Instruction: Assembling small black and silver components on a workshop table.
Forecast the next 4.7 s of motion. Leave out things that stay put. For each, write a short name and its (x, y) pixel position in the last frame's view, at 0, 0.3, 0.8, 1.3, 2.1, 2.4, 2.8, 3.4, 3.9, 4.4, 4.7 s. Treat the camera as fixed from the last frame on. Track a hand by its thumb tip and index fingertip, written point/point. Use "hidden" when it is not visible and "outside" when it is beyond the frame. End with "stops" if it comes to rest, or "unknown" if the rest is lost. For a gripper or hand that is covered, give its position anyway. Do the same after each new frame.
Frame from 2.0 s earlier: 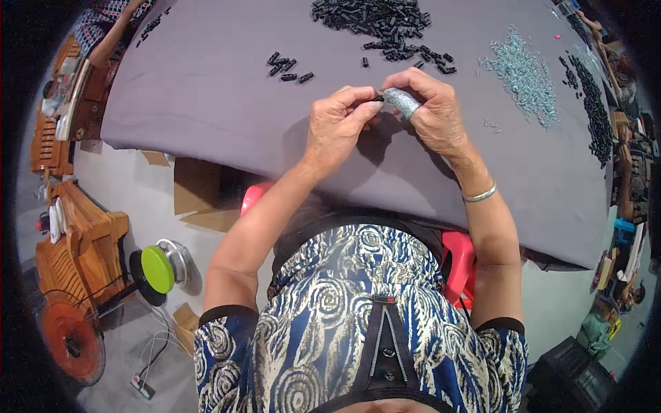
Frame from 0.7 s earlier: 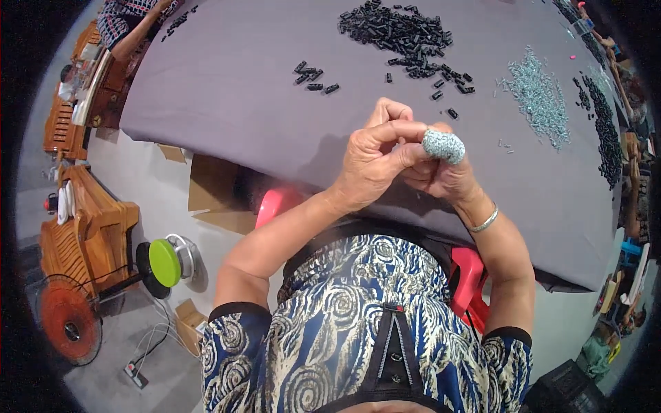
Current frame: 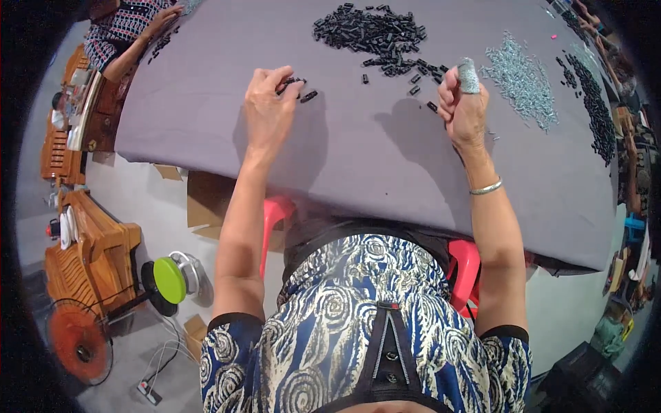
small black plastic cap: (365, 78) (365, 78) (384, 92) hidden hidden hidden hidden hidden (360, 100) (376, 109) (376, 110)
left hand: (299, 84)/(295, 73) (359, 86)/(356, 72) (379, 95)/(386, 83) (391, 111)/(393, 94) (391, 105)/(389, 93) (372, 108)/(372, 99) (373, 114)/(374, 108) (361, 122)/(362, 116) (358, 107)/(358, 96) (372, 116)/(372, 107) (374, 116)/(374, 106)
right hand: (458, 69)/(453, 87) (488, 64)/(474, 86) (445, 80)/(445, 83) (422, 106)/(426, 98) (392, 109)/(397, 99) (388, 109)/(389, 105) (387, 104)/(387, 104) (388, 104)/(382, 106) (514, 100)/(510, 95) (487, 123)/(492, 119) (482, 123)/(486, 121)

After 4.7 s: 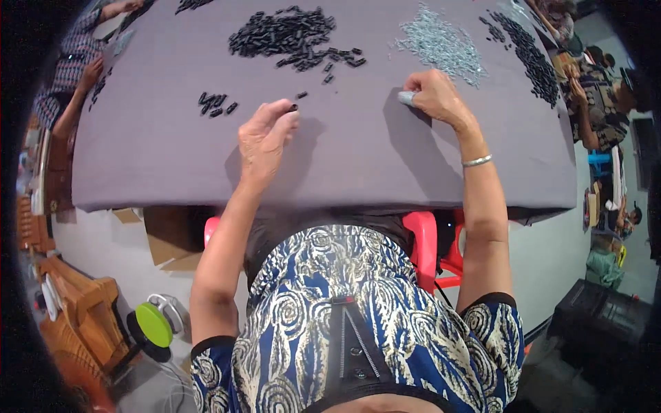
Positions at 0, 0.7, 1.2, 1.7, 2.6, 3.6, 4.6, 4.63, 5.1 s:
small black plastic tube: (302, 95) (302, 95) (302, 95) (302, 95) (293, 96) (293, 101) (287, 100) (288, 99) hidden
right hand: (407, 95)/(412, 92) (302, 95)/(304, 96) (305, 99)/(307, 99) (317, 83)/(305, 78) (301, 89)/(293, 86) (301, 101)/(294, 95) (296, 98)/(283, 87) (297, 95)/(285, 83) (302, 81)/(293, 110)

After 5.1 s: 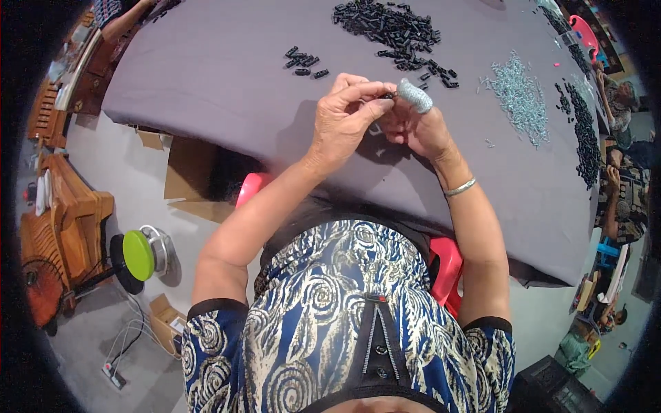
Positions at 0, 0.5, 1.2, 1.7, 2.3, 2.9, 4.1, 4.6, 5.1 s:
small black plastic cap: (387, 96) (401, 112) (322, 64) hidden hidden hidden hidden hidden hidden
left hand: (384, 105)/(386, 90) (403, 125)/(403, 105) (324, 71)/(321, 62) (311, 71)/(312, 58) (369, 105)/(371, 95) (380, 107)/(383, 93) (391, 105)/(390, 86) (388, 100)/(392, 86) (385, 94)/(389, 94)
right hand: (405, 80)/(385, 102) (416, 104)/(388, 116) (393, 84)/(403, 105) (512, 84)/(508, 94) (479, 140)/(485, 136) (458, 87)/(459, 83) (407, 100)/(400, 96) (405, 102)/(402, 95) (396, 109)/(401, 98)

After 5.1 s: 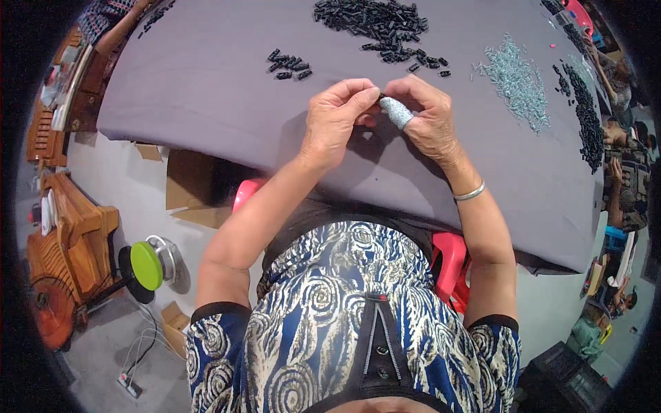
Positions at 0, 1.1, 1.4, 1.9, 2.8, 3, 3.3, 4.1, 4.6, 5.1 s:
small black plastic cap: (380, 97) (363, 88) (357, 85) (313, 88) (381, 85) (380, 85) (377, 84) (374, 81) (375, 82) (379, 87)
left hand: (371, 90)/(376, 89) (390, 125)/(393, 119) (354, 92)/(356, 84) (312, 96)/(313, 90) (380, 93)/(381, 83) (379, 93)/(379, 84) (376, 90)/(378, 83) (372, 88)/(372, 78) (374, 90)/(374, 80) (378, 92)/(379, 85)
right hand: (385, 103)/(390, 92) (391, 124)/(398, 120) (394, 99)/(395, 100) (349, 87)/(356, 81) (390, 74)/(389, 75) (388, 76)/(386, 77) (387, 81)/(385, 77) (446, 68)/(440, 54) (426, 80)/(417, 71) (432, 81)/(425, 73)

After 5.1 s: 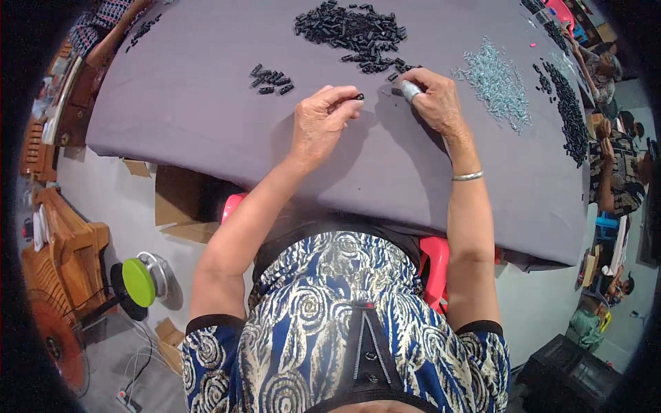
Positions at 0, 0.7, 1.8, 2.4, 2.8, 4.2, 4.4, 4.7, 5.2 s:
right hand: (411, 89)/(405, 81) (378, 71)/(374, 64) (407, 91)/(406, 84) (410, 101)/(405, 91) (410, 101)/(409, 93) (400, 56)/(396, 48) (396, 55)/(391, 49) (393, 71)/(390, 62) (385, 58)/(374, 53)

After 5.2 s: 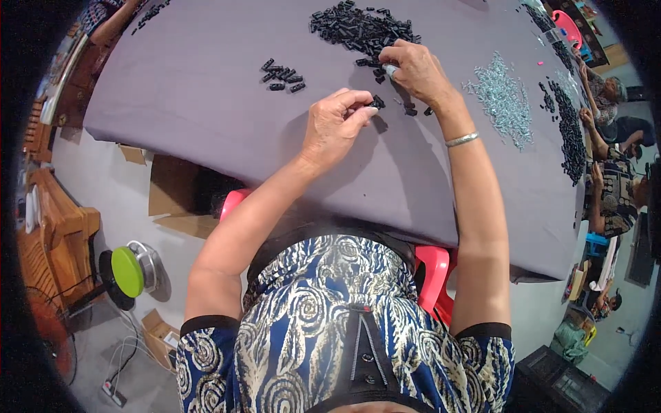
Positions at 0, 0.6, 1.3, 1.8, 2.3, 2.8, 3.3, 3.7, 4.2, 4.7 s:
small black plastic cap: (373, 104) (374, 103) (371, 102) (373, 102) (374, 102) (374, 102) (371, 105) (371, 99) (389, 106) (384, 104)
left hand: (372, 110)/(372, 103) (373, 108)/(372, 102) (371, 108)/(372, 100) (371, 109)/(372, 101) (372, 108)/(372, 101) (372, 111)/(372, 100) (368, 110)/(370, 103) (370, 107)/(371, 101) (383, 116)/(389, 102) (378, 111)/(382, 98)
right hand: (397, 65)/(386, 58) (404, 90)/(404, 87) (391, 102)/(384, 92) (393, 97)/(389, 94) (390, 95)/(384, 93) (385, 99)/(381, 97) (380, 106)/(378, 103) (397, 89)/(381, 88) (402, 99)/(374, 114) (398, 97)/(384, 124)

